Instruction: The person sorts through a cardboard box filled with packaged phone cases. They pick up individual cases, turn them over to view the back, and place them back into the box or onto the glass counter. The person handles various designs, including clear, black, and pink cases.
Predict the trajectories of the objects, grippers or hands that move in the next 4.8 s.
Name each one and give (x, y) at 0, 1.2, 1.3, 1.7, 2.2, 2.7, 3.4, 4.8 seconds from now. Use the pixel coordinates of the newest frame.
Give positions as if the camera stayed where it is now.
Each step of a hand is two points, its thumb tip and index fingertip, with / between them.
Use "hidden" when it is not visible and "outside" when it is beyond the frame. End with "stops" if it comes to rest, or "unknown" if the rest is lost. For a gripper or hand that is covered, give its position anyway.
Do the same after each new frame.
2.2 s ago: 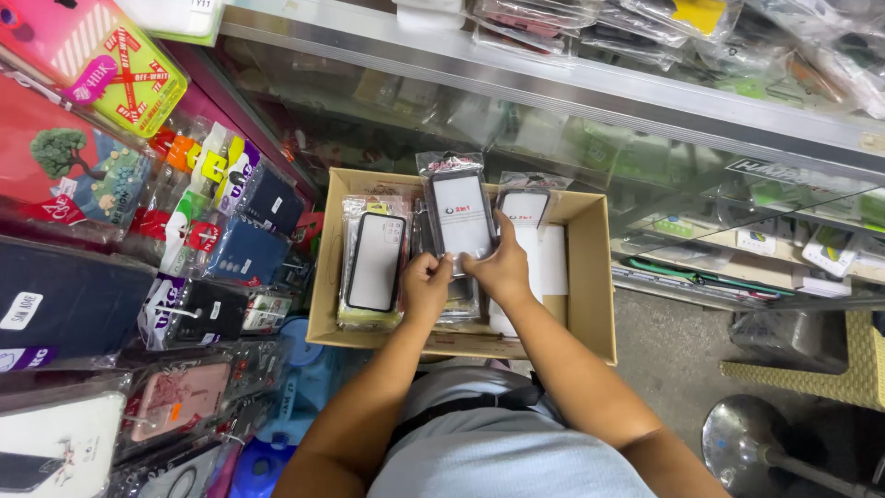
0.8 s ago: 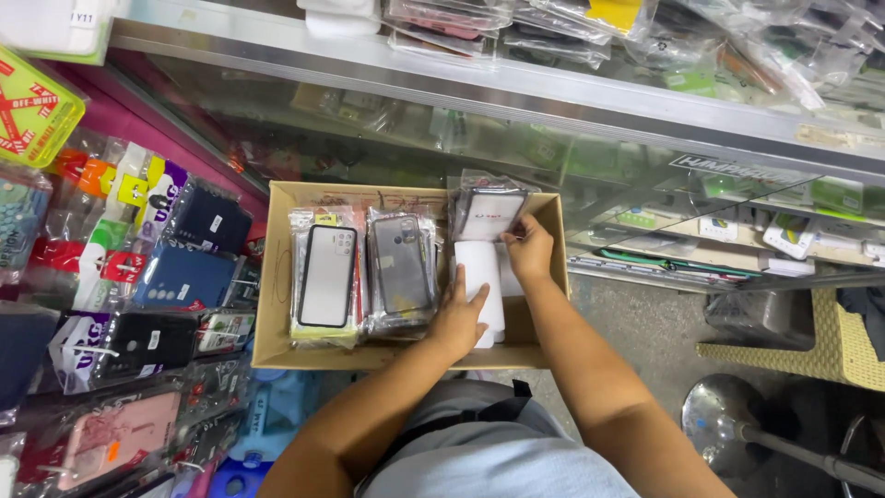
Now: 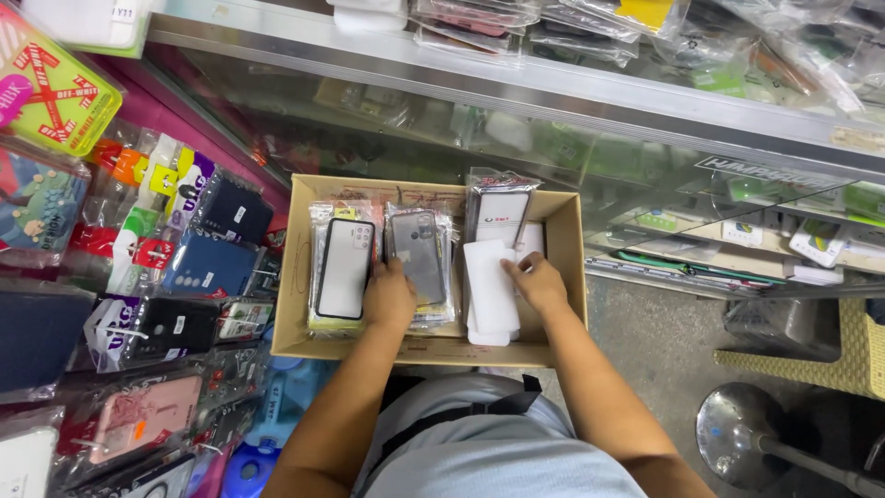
translucent gray phone case: (419, 257) (438, 269) (434, 270) (441, 277) (460, 276) (456, 238) (459, 244) (457, 277)
white foam insert: (491, 285) (436, 271) (433, 271) (440, 278) (459, 277) (455, 239) (457, 245) (456, 278)
clear plastic sleeve with yellow sticker: (419, 260) (435, 272) (433, 273) (438, 277) (456, 275) (447, 244) (398, 228) (339, 213)
left hand: (411, 283)/(397, 267) (419, 294)/(412, 280) (418, 295)/(411, 283) (421, 300)/(416, 282) (438, 297)/(434, 281) (412, 261)/(442, 255) (420, 255)/(432, 253) (405, 240)/(396, 219)
right hand: (503, 265)/(523, 271) (458, 270)/(466, 264) (454, 271)/(462, 265) (452, 281)/(464, 259) (479, 251)/(486, 246) (477, 255)/(480, 249) (484, 254)/(481, 250) (481, 275)/(480, 269)

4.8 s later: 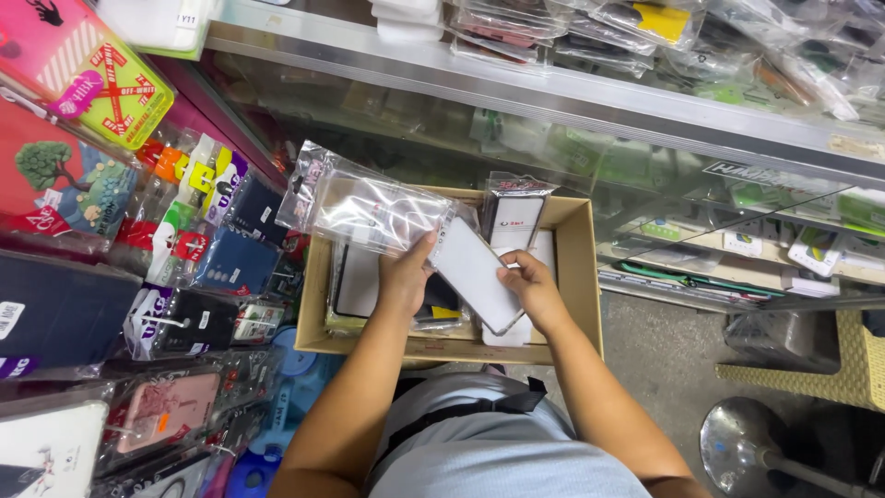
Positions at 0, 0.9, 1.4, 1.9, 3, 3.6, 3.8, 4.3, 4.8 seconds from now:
translucent gray phone case: (476, 274) (451, 271) (446, 263) (456, 235) (467, 229) (476, 240) (482, 253) (527, 211) (522, 203)
white foam insert: (476, 274) (451, 271) (446, 263) (456, 235) (467, 229) (476, 240) (482, 253) (527, 211) (522, 203)
clear plastic sleeve with yellow sticker: (368, 208) (413, 211) (430, 224) (454, 228) (466, 222) (475, 232) (483, 246) (528, 206) (525, 197)
left hand: (430, 234)/(420, 216) (432, 245)/(451, 222) (429, 237)/(450, 229) (455, 256)/(473, 248) (471, 272)/(476, 256) (469, 267)/(476, 259) (470, 283)/(472, 271) (501, 251)/(489, 206) (500, 291)/(480, 248)
right hand: (499, 271)/(498, 267) (479, 272)/(502, 234) (462, 336)/(466, 245) (463, 302)/(484, 239) (488, 275)/(506, 279) (487, 275)/(511, 233) (496, 286)/(502, 263) (535, 224)/(545, 218) (530, 227)/(544, 220)

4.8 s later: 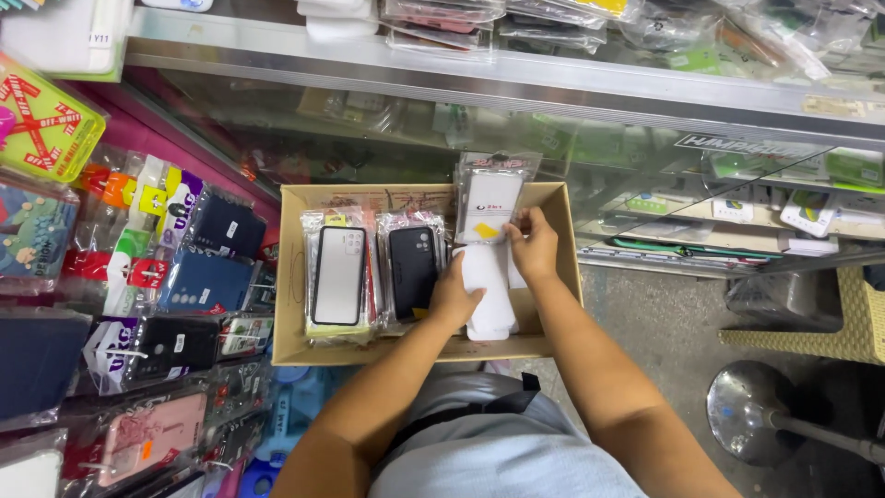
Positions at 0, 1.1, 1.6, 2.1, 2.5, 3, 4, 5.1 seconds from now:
translucent gray phone case: (489, 205) (479, 229) stops
white foam insert: (489, 205) (479, 229) stops
clear plastic sleeve with yellow sticker: (491, 199) (481, 223) stops
black phone case: (412, 271) (412, 271) (412, 271) (412, 271) (409, 301) (403, 306) (416, 321) (421, 305)
white foam insert: (488, 288) (485, 302) (482, 304) (480, 305) (475, 262) (438, 270) (453, 276) (455, 262)
clear plastic sleeve with yellow sticker: (412, 270) (412, 270) (412, 270) (412, 270) (408, 297) (401, 298) (415, 315) (388, 290)
left hand: (483, 293)/(459, 251) (401, 293)/(386, 257) (397, 294)/(393, 286) (409, 296)/(397, 276) (414, 293)/(411, 281) (424, 290)/(418, 271) (445, 297)/(435, 270) (434, 283)/(424, 258)
right hand: (506, 225)/(520, 217) (494, 307)/(509, 296) (495, 310)/(507, 302) (493, 306)/(504, 302) (493, 273)/(502, 272) (454, 273)/(465, 271) (463, 287)/(443, 235) (466, 265)/(477, 250)

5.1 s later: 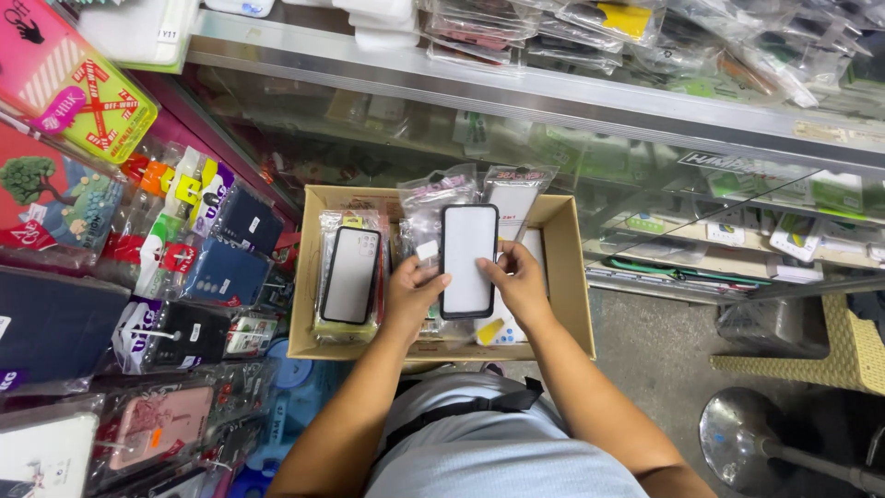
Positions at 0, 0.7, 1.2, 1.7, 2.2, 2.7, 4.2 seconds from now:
black phone case: (469, 261) (481, 266) (481, 275) (475, 279) (472, 279) (465, 299) (450, 255)
white foam insert: (469, 260) (480, 264) (480, 274) (474, 277) (472, 278) (465, 298) (450, 254)
clear plastic sleeve with yellow sticker: (445, 242) (410, 225) (391, 228) (371, 210) (362, 232) (381, 202) (442, 229)
left hand: (449, 278)/(439, 255) (443, 250)/(445, 235) (428, 243)/(418, 219) (433, 242)/(415, 215) (430, 239)/(425, 238) (425, 239)/(433, 209) (441, 241)/(475, 247)
right hand: (480, 263)/(490, 250) (492, 262)/(498, 245) (489, 269)/(496, 255) (484, 271)/(490, 258) (482, 270)/(487, 258) (471, 288)/(478, 260) (463, 327)/(478, 240)

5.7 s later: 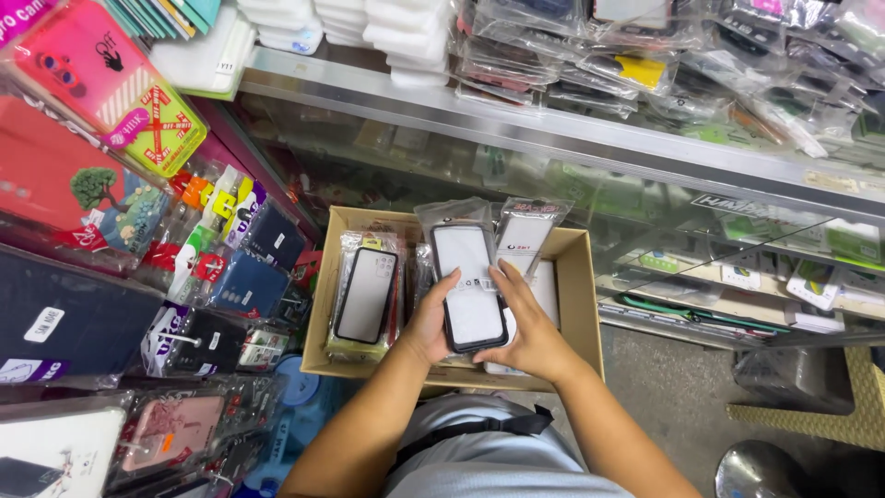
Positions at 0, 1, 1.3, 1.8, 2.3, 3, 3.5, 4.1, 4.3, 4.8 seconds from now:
black phone case: (469, 286) (477, 296) (485, 273) (518, 261) (540, 274) (548, 297) (557, 324) (573, 310) (567, 302) (606, 313)
white foam insert: (469, 285) (477, 296) (485, 273) (518, 261) (540, 274) (548, 297) (557, 321) (573, 310) (567, 302) (606, 313)
clear plastic sleeve with yellow sticker: (462, 257) (462, 249) (479, 263) (517, 260) (539, 268) (546, 294) (557, 318) (572, 305) (566, 294) (610, 305)
left hand: (456, 271)/(490, 276) (433, 225)/(453, 197) (457, 239)/(501, 235) (514, 297)/(506, 262) (533, 311)/(520, 273) (547, 338)/(539, 322) (538, 332)/(531, 332) (567, 347)/(547, 356) (560, 341)/(538, 361) (582, 363)/(563, 375)
right hand: (475, 365)/(491, 270) (488, 368)/(507, 285) (491, 343)/(523, 279) (548, 331)/(538, 305) (579, 349)/(572, 318) (586, 326)/(585, 316) (584, 320)/(587, 326) (602, 332)/(607, 350) (592, 335)/(604, 356) (593, 356)/(597, 337)

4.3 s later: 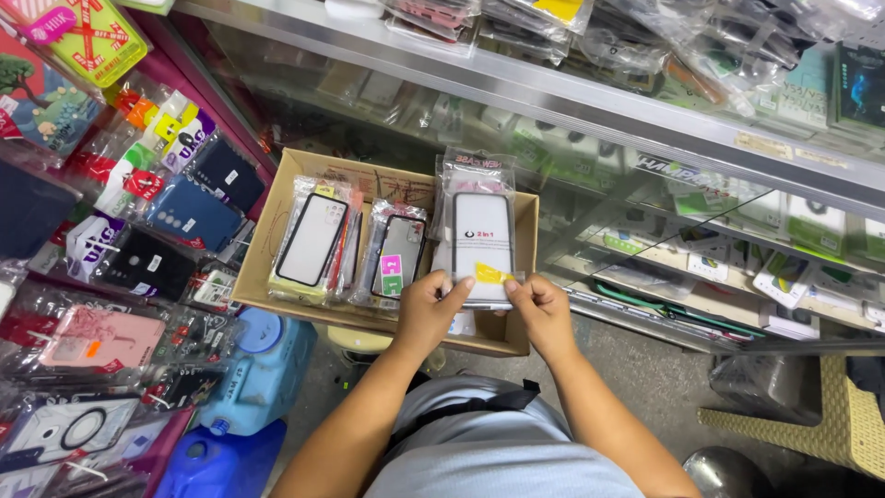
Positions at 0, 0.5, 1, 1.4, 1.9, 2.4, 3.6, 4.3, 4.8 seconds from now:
black phone case: (483, 248) (508, 253) (505, 260) (500, 257) (490, 246) (482, 212) (474, 220) stops
white foam insert: (483, 248) (508, 253) (505, 260) (500, 257) (490, 246) (482, 212) (474, 220) stops
clear plastic sleeve with yellow sticker: (483, 239) (512, 245) (507, 252) (502, 250) (492, 239) (483, 207) (475, 213) stops
white insert with blue dots: (436, 287) (436, 287) (436, 287) (436, 287) (436, 287) (436, 287) (457, 280) (449, 266) (449, 270)
left hand: (470, 283)/(448, 303) (481, 303)/(460, 312) (480, 301)/(451, 311) (478, 296)/(450, 308) (471, 284)/(444, 299) (458, 306)/(441, 267) (452, 294)/(445, 282) (441, 285)/(436, 282) (425, 272)/(408, 261)
right hand: (509, 286)/(519, 308) (495, 298)/(498, 277) (500, 282)/(509, 268) (495, 294)/(505, 268) (505, 269)/(508, 245) (491, 228)/(502, 221) (493, 294)/(484, 289) (487, 303)/(478, 293) (477, 308)/(461, 291)

